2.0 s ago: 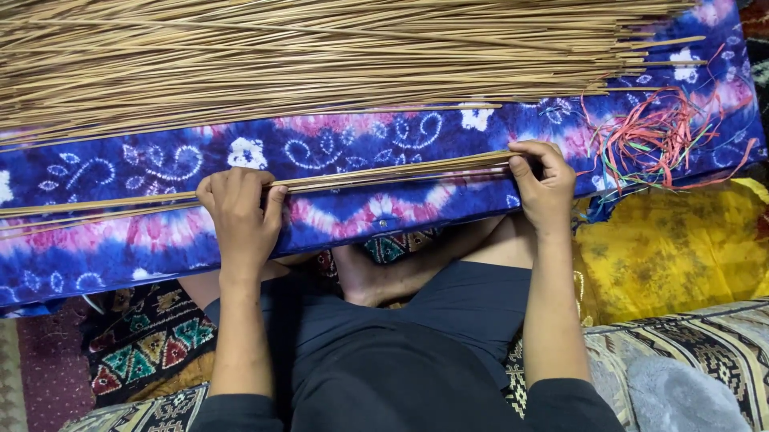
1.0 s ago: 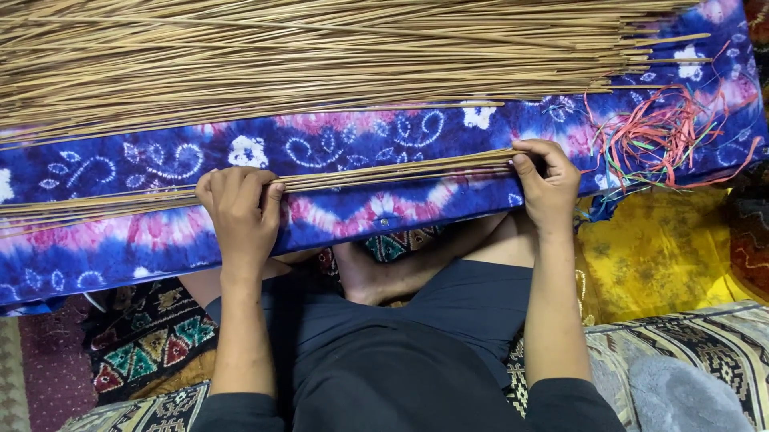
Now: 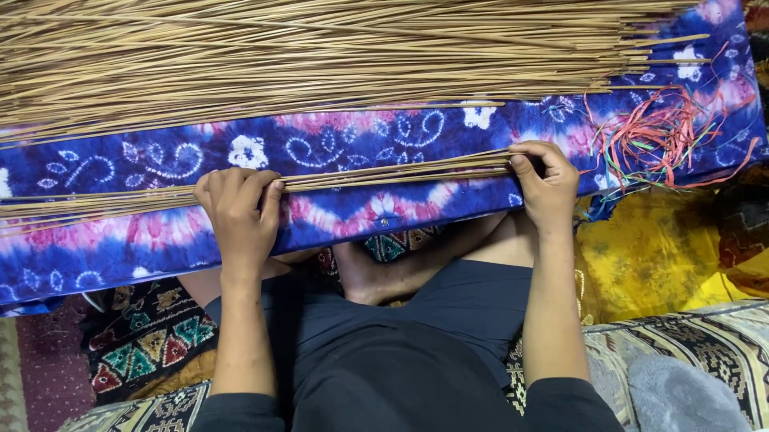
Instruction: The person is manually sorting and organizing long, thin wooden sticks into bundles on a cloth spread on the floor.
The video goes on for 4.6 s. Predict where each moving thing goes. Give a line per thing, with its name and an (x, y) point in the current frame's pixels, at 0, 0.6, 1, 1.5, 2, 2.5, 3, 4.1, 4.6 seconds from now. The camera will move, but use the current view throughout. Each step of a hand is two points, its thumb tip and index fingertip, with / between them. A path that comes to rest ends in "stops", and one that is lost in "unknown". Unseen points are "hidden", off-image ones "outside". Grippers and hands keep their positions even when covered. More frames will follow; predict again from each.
small bundle of thin wooden sticks: (284, 185) (286, 184) (286, 184) (283, 189) (280, 197) (286, 199) (290, 200) (296, 212) (288, 208)
left hand: (282, 177)/(278, 178) (282, 178)/(278, 180) (281, 177)/(277, 180) (302, 189)/(284, 174) (319, 201)/(287, 194) (286, 195)/(270, 203) (293, 178)/(280, 205) (325, 213)/(289, 216) (311, 211)/(276, 212)
right hand: (509, 155)/(510, 150) (509, 152)/(507, 153) (509, 156)/(509, 153) (488, 188)/(493, 148) (492, 191)/(495, 182) (502, 191)/(498, 178) (531, 162)/(474, 146) (583, 158)/(515, 123) (479, 201)/(469, 192)

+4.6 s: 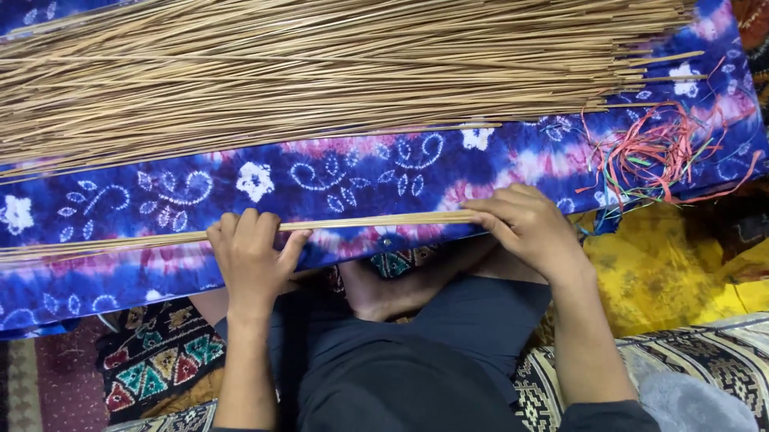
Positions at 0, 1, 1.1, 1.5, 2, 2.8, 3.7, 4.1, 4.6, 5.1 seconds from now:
small bundle of thin wooden sticks: (288, 227) (266, 229) stops
long thin wooden stick: hidden (326, 145) (329, 148) (329, 148) (336, 214) (381, 231) (283, 242) (250, 271) (281, 247) (283, 232)
left hand: (310, 229)/(277, 231) (314, 159)/(303, 147) (315, 161)/(305, 145) (308, 150)/(289, 152) (291, 214)/(264, 230) (266, 250)/(263, 259) (275, 242)/(269, 243) (388, 243)/(386, 241) (322, 236)/(314, 235) (265, 231)/(248, 235)
right hand: (473, 217)/(464, 209) (459, 143)/(456, 131) (461, 142)/(461, 140) (470, 128)/(467, 130) (431, 190)/(427, 192) (396, 225)/(390, 225) (452, 218)/(446, 211) (393, 241)/(393, 237) (403, 228)/(404, 224) (479, 200)/(471, 194)

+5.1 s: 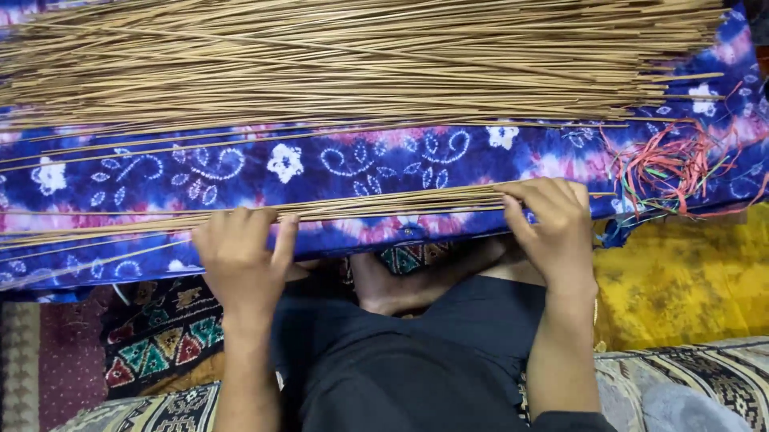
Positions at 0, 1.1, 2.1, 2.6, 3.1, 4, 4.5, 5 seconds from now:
small bundle of thin wooden sticks: (291, 211) (291, 211) (293, 219) (295, 223) (293, 222) (301, 219) (313, 221) (311, 221)
left hand: (294, 215)/(277, 218) (343, 225)/(326, 228) (277, 218)/(274, 215) (303, 228)/(285, 220) (300, 226)/(285, 218) (298, 223)/(284, 222) stops
right hand: (504, 198)/(497, 191) (427, 225)/(414, 210) (499, 192)/(491, 188) (504, 216)/(503, 201) (513, 203)/(520, 198) (522, 200)/(520, 188) (618, 151)/(562, 137) (582, 156)/(541, 147)

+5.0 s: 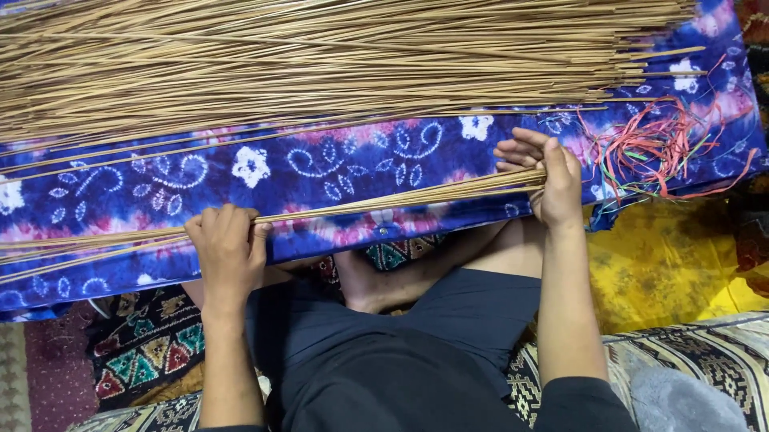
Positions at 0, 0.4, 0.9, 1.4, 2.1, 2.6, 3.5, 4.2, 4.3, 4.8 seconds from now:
small bundle of thin wooden sticks: (286, 217) (285, 215) (284, 213) (292, 216) (288, 207) (292, 197) (298, 201) (311, 199) (309, 199) (294, 203)
left hand: (276, 220)/(258, 221) (277, 220)/(260, 219) (274, 217)/(257, 217) (304, 223)/(276, 221) (306, 209)/(276, 215) (307, 198)/(287, 200) (393, 202)/(383, 170) (443, 165)/(446, 183) (419, 158)/(431, 190) (331, 209)/(306, 196)
right hand: (561, 138)/(521, 130) (535, 152)/(538, 134) (546, 145)/(529, 131) (589, 153)/(520, 136) (542, 157)/(494, 164) (554, 136)/(561, 118) (577, 142)/(563, 141) (581, 142)/(565, 140) (581, 142)/(566, 141) (582, 145)/(569, 145)

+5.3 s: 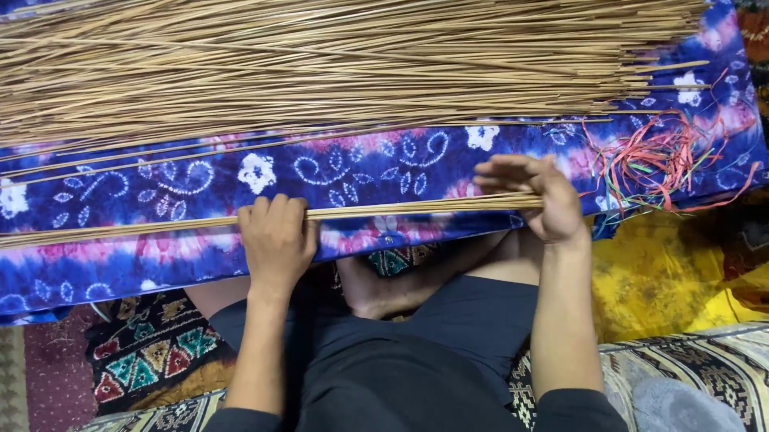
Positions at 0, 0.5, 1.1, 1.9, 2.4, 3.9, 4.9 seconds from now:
small bundle of thin wooden sticks: (291, 216) (290, 213) (277, 215) (270, 216) (266, 213) (249, 213) (242, 205)
left hand: (320, 213)/(303, 210) (326, 215)/(298, 201) (343, 221)/(313, 211) (344, 212)/(326, 211) (365, 215)/(328, 211) (359, 215)/(325, 208) (348, 210)/(325, 204)
right hand: (552, 150)/(496, 155) (493, 186)/(483, 173) (536, 168)/(487, 150) (508, 172)/(492, 160) (504, 173)/(474, 159) (469, 177)/(435, 176) (448, 214)/(436, 208)

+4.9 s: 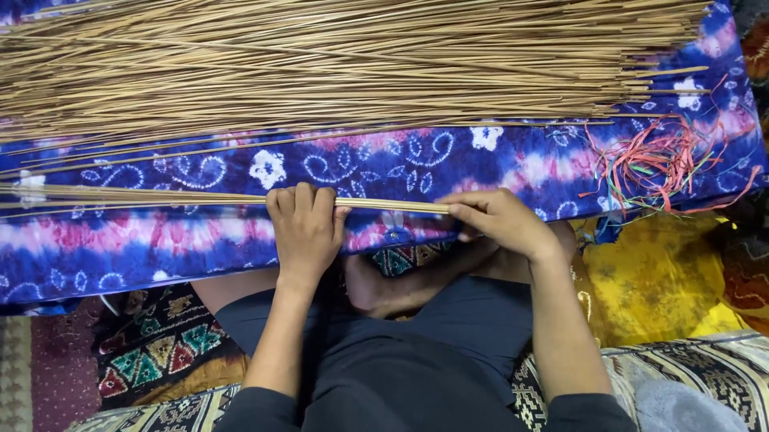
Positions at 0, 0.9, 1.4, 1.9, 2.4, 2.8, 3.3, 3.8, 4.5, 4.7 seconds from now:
small bundle of thin wooden sticks: (246, 199) (282, 214) (288, 210) (283, 211) (286, 208) (285, 213) (302, 211) stops
long thin wooden stick: hidden hidden hidden hidden hidden hidden (304, 137) (315, 143) (304, 157) (305, 160)
left hand: (351, 204)/(329, 199) (337, 213)/(318, 213) (326, 207)/(307, 207) (333, 210)/(311, 205) (337, 209)/(310, 204) (340, 214)/(311, 213) (334, 210)/(314, 193) (342, 155)/(334, 146) (337, 156)/(326, 152) (337, 157)/(326, 157)
right hand: (450, 210)/(438, 204) (590, 153)/(554, 131) (481, 180)/(462, 181) (482, 194)/(477, 199) (478, 198)/(481, 189) (465, 211)/(479, 195) (483, 206)/(486, 188) (444, 155)/(439, 135) stops

